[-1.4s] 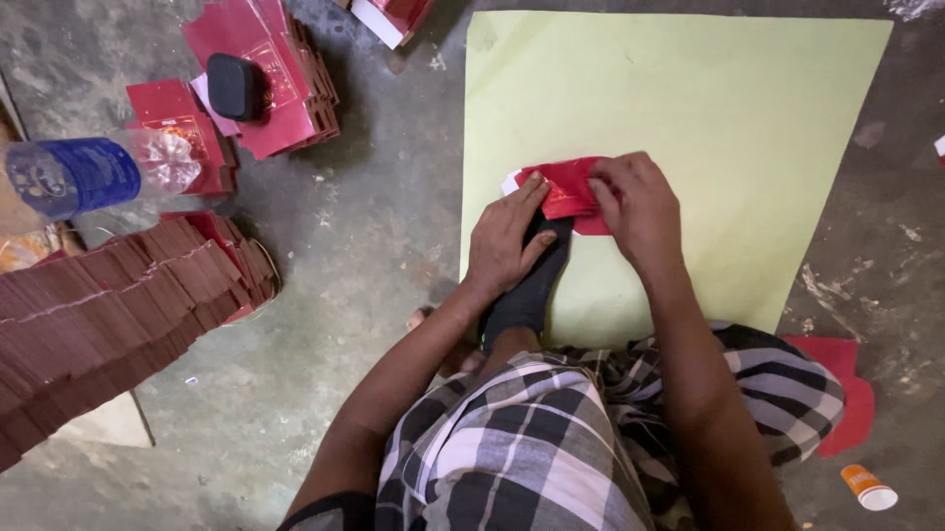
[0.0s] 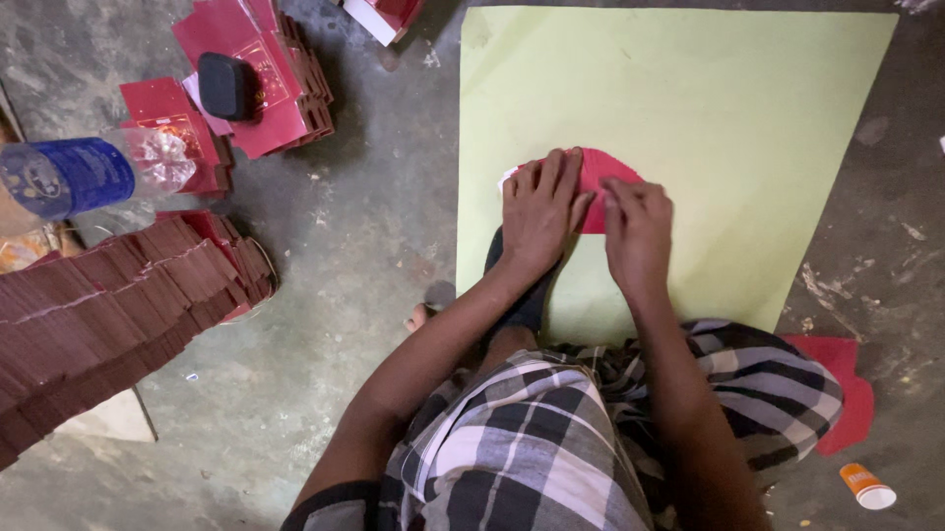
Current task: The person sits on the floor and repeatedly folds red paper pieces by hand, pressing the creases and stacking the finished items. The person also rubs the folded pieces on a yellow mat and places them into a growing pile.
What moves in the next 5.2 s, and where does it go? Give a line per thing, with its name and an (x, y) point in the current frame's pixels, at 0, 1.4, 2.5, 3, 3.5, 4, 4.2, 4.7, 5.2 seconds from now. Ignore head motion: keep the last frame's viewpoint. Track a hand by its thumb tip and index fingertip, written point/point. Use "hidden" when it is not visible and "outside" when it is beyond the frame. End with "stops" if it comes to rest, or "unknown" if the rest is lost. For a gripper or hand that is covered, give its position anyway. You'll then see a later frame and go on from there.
bunch of red paper sleeves with white ends: hidden hidden hidden hidden outside (641, 119) (644, 120) (637, 130) (657, 185)
flat glossy red paper piece with white tab: (591, 192) (624, 211) (606, 241) stops
right hand: (608, 202)/(614, 181) (647, 255)/(669, 283) (690, 226)/(678, 262) (689, 226)/(678, 264) (711, 232)/(707, 231) (624, 191)/(631, 161) (629, 185)/(638, 155) (640, 174)/(650, 154) (661, 212)/(672, 192)

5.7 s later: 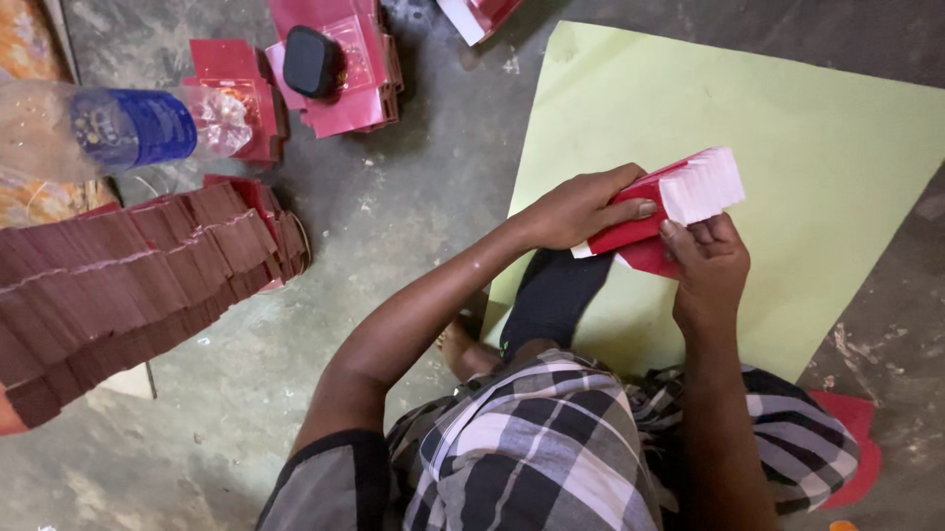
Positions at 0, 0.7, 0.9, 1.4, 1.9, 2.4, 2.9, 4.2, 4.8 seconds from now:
bunch of red paper sleeves with white ends: (657, 201) (650, 147) (634, 147) (629, 140) (624, 126) (639, 136) (640, 110) (661, 154) (655, 126)
left hand: (652, 207)/(645, 193) (616, 177)/(634, 136) (603, 164)/(622, 137) (607, 161)/(614, 137) (616, 132)/(609, 120) (614, 151)/(620, 135) (616, 144)/(624, 124) (649, 161)/(639, 147) (646, 129)/(637, 119)
right hand: (671, 227)/(686, 202) (675, 219)/(798, 185) (706, 223)/(821, 232) (634, 185)/(697, 139) (641, 232)/(645, 213) (602, 256)/(602, 245) (599, 270)/(599, 255) (679, 156)/(659, 165) (676, 112)/(662, 123)

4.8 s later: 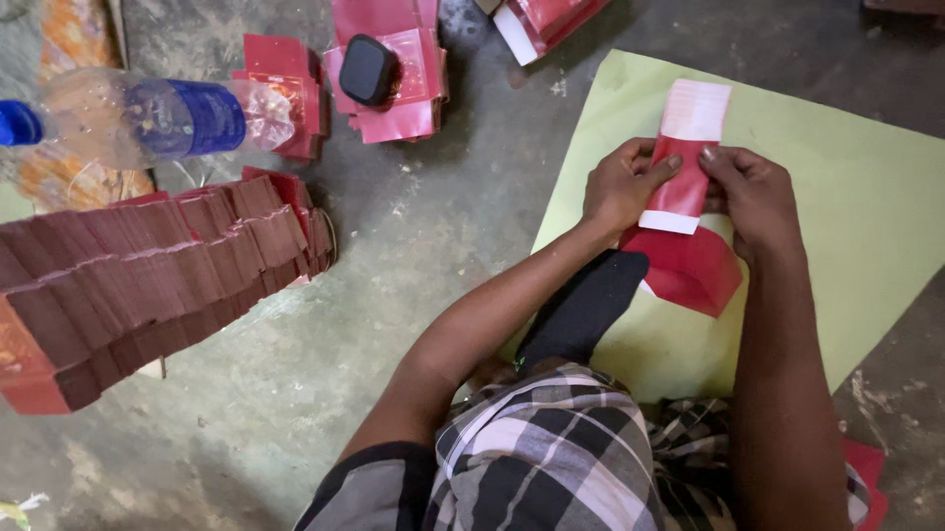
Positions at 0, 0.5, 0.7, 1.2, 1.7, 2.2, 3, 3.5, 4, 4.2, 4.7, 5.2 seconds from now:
bunch of red paper sleeves with white ends: (684, 158) (677, 154) (674, 155) (671, 153) (662, 163) (670, 186) (633, 127) (646, 119) (691, 220) (707, 216) (638, 178) (678, 226)
left hand: (675, 160)/(665, 149) (672, 158)/(658, 145) (665, 167)/(649, 154) (632, 154)/(617, 145) (649, 150)/(620, 125) (660, 182)/(656, 177) (621, 122)/(604, 112) (622, 135)/(633, 117) (672, 207)/(664, 188) (675, 242)/(677, 204) (614, 202)/(632, 174) (661, 226)/(662, 220)
right hand: (707, 147)/(691, 156) (700, 144)/(695, 146) (692, 143)/(693, 146) (696, 144)/(701, 150) (692, 146)/(695, 154) (697, 188)/(692, 191) (599, 301)/(594, 288) (587, 307)/(589, 299) (691, 243)/(711, 216) (694, 235)/(695, 227) (708, 225)/(795, 217) (693, 233)/(695, 219)

